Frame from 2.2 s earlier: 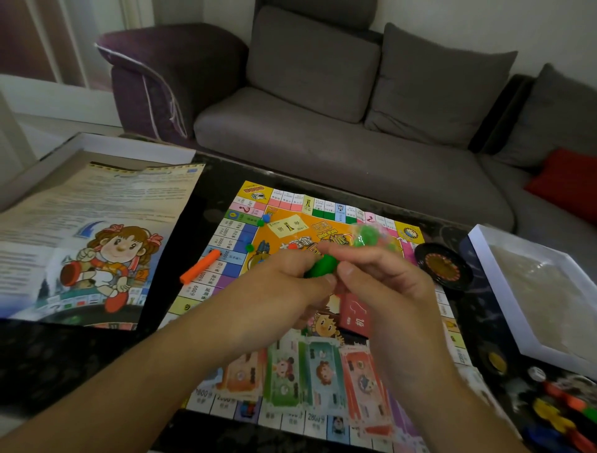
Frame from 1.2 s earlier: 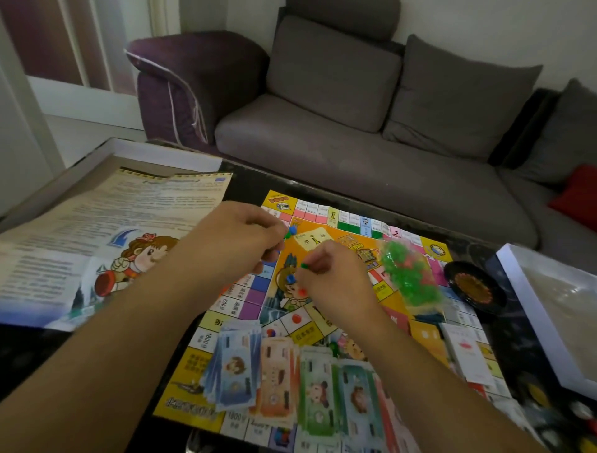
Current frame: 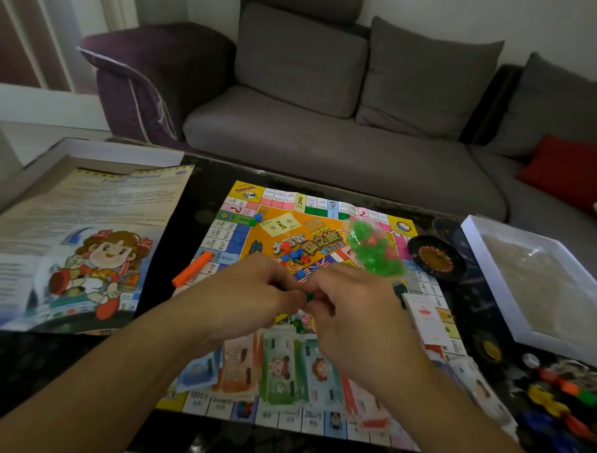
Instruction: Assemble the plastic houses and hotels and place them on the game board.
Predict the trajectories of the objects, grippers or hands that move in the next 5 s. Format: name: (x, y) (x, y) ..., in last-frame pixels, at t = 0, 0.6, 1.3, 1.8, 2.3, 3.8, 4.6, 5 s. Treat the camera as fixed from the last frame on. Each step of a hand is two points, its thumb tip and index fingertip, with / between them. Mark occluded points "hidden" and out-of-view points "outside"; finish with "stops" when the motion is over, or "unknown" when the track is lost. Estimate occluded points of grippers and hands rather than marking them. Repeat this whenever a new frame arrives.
stack of green plastic houses: (308, 297) hidden hidden (303, 266) (299, 268) hidden hidden hidden
small green plastic house: (252, 222) (252, 222) (289, 242) (332, 265) (326, 267) hidden hidden hidden
left hand: (307, 293)/(310, 309) (230, 218)/(229, 233) (246, 219)/(248, 229) (330, 270)/(325, 279) (319, 276)/(316, 279) (231, 258)/(221, 253) (276, 279)/(290, 282) (270, 263)/(279, 263)
right hand: (306, 304)/(306, 301) (277, 231)/(256, 209) (276, 235)/(270, 237) (339, 267)/(338, 257) (330, 270)/(328, 263) (338, 286)/(332, 275) (336, 268)/(329, 253) (323, 270)/(315, 269)

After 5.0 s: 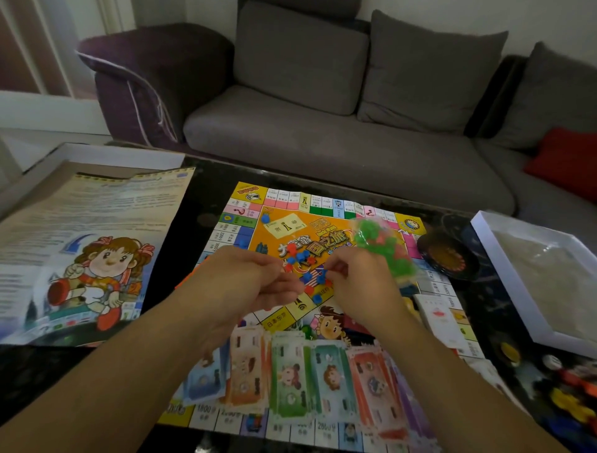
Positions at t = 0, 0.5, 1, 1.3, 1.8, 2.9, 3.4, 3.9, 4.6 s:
stack of red plastic houses: hidden (291, 251) (305, 281) (306, 282) (318, 282) (329, 269) (327, 265) hidden hidden
left hand: (279, 267)/(287, 267) (288, 254)/(299, 272) (308, 266)/(318, 276) (300, 286)/(318, 276) (311, 288)/(321, 274) (324, 281)/(328, 269) (323, 277)/(321, 262) (302, 262)/(309, 251) (279, 247)/(282, 244)
right hand: (332, 273)/(324, 271) (322, 272)/(319, 263) (308, 286)/(307, 281) (315, 287)/(311, 282) (322, 283)/(319, 278) (332, 276)/(335, 263) (335, 266)/(335, 264) (332, 275)/(316, 254) (329, 276)/(318, 270)

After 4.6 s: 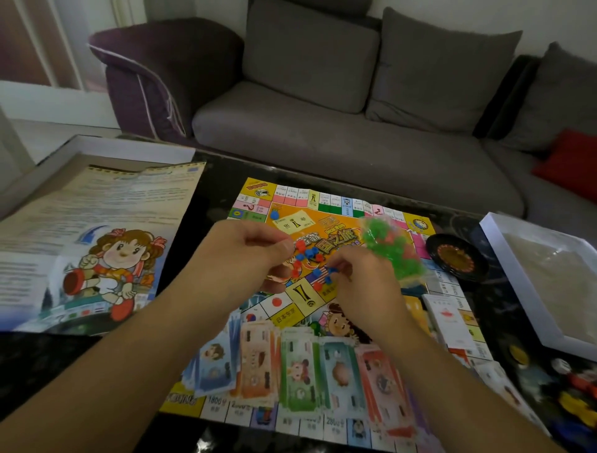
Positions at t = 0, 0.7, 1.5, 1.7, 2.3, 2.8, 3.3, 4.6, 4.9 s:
stack of blue plastic houses: hidden (340, 261) (336, 267) (339, 263) (341, 258) (356, 248) (341, 276) (340, 261) (344, 261)
left hand: (291, 244)/(294, 241) (293, 244)/(297, 243) (298, 255)/(303, 257) (299, 257)/(305, 260) (323, 266)/(331, 257) (321, 269)/(331, 253) (278, 259)/(290, 255) (333, 260)/(339, 281) (345, 265)/(348, 280)
right hand: (338, 274)/(327, 267) (349, 262)/(337, 254) (341, 270)/(328, 264) (339, 266)/(332, 258) (337, 264)/(335, 246) (353, 256)/(353, 239) (341, 278)/(334, 269) (330, 270)/(332, 251) (331, 275)/(338, 250)

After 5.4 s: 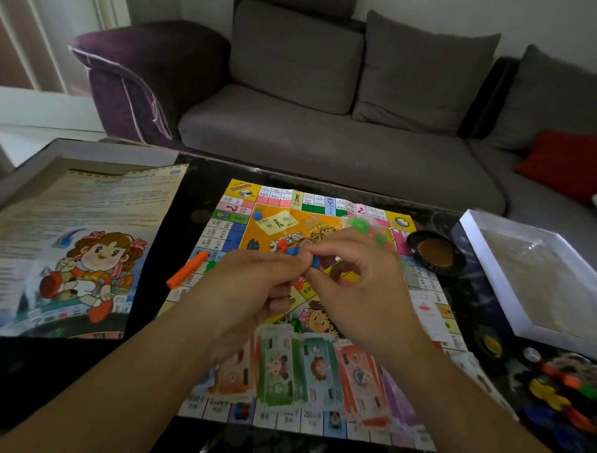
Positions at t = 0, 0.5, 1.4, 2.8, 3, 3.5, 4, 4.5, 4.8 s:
stack of red plastic houses: hidden hidden (251, 264) (323, 263) (326, 265) (313, 271) (260, 244) (230, 236) (262, 235)
stack of blue plastic houses: (314, 262) (319, 279) stops
small red plastic house: hidden hidden hidden hidden hidden hidden hidden (275, 238) (288, 235)
left hand: (311, 258)/(314, 274) (250, 235)/(256, 231) (268, 250)/(278, 261) (323, 267)/(333, 286) (324, 270)/(341, 287) (310, 272)/(322, 289) (260, 240)/(268, 245) (247, 224)/(250, 223) (264, 233)/(270, 237)
right hand: (305, 265)/(298, 250) (311, 283)/(307, 264) (295, 250)/(287, 243) (329, 250)/(313, 253) (331, 258)/(311, 261) (313, 270)/(305, 266) (313, 244)/(304, 236) (281, 241)/(272, 236) (287, 249)/(289, 234)

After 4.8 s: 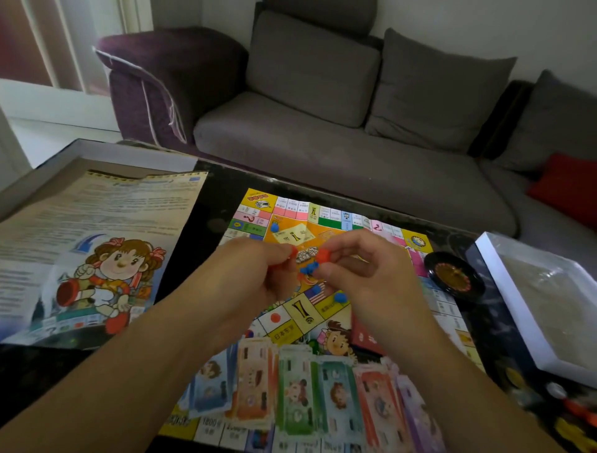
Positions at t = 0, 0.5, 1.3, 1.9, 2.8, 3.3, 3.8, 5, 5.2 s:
stack of red plastic houses: (292, 253) (338, 287) (343, 288) (349, 281) (356, 295) (356, 313) (343, 331) (271, 261) (266, 258)
small red plastic house: (323, 256) (354, 285) (353, 289) (364, 277) (363, 296) (360, 313) hidden hidden hidden
left hand: (294, 251)/(301, 255) (348, 278)/(357, 284) (352, 293)/(353, 308) (354, 287)/(353, 299) (356, 291)/(352, 306) (358, 303)/(353, 317) (346, 323)/(330, 341) (276, 250)/(271, 266) (274, 246)/(267, 261)
right hand: (320, 271)/(324, 255) (345, 293)/(363, 285) (341, 301)/(358, 288) (363, 289)/(369, 271) (348, 308)/(346, 292) (341, 327)/(347, 322) (332, 345)/(316, 310) (325, 272)/(322, 273) (306, 272)/(297, 268)

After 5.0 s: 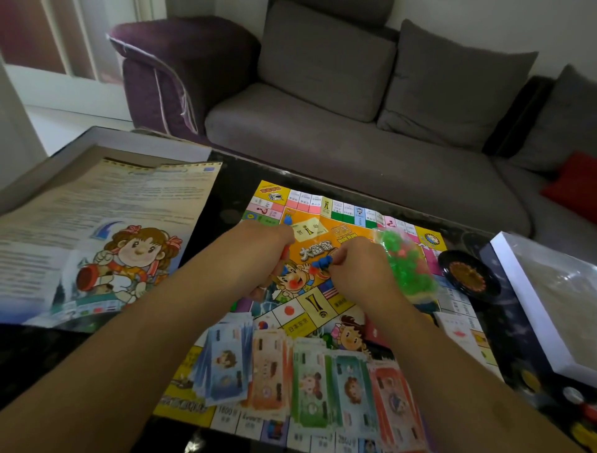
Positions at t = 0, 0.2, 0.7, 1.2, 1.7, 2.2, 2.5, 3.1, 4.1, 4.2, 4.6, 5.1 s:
stack of red plastic houses: (285, 252) (279, 249) (282, 249) (280, 248) (277, 246) (331, 266) (374, 280) (374, 289) (387, 292) (384, 292) (376, 293) (379, 289)
small red plastic house: hidden hidden hidden (290, 283) (289, 283) (366, 273) (386, 280) (384, 293) (398, 293) (395, 295) (389, 301) (394, 296)
left hand: (290, 242)/(285, 257) (287, 238)/(281, 253) (287, 238)/(281, 251) (284, 234)/(276, 248) (282, 230)/(276, 247) (331, 270)/(337, 291) (376, 277)/(384, 307) (379, 289)/(377, 318) (392, 292)/(392, 319) (392, 294)/(391, 322) (389, 303)/(386, 330) (390, 299)/(395, 323)
right hand: (336, 266)/(333, 266) (317, 265)/(308, 261) (320, 271)/(309, 267) (300, 283)/(290, 280) (305, 285)/(293, 284) (358, 282)/(370, 268) (376, 286)/(390, 276) (371, 303)/(386, 290) (388, 306)/(402, 289) (385, 308)/(398, 293) (377, 313)/(389, 298) (381, 308)/(393, 291)

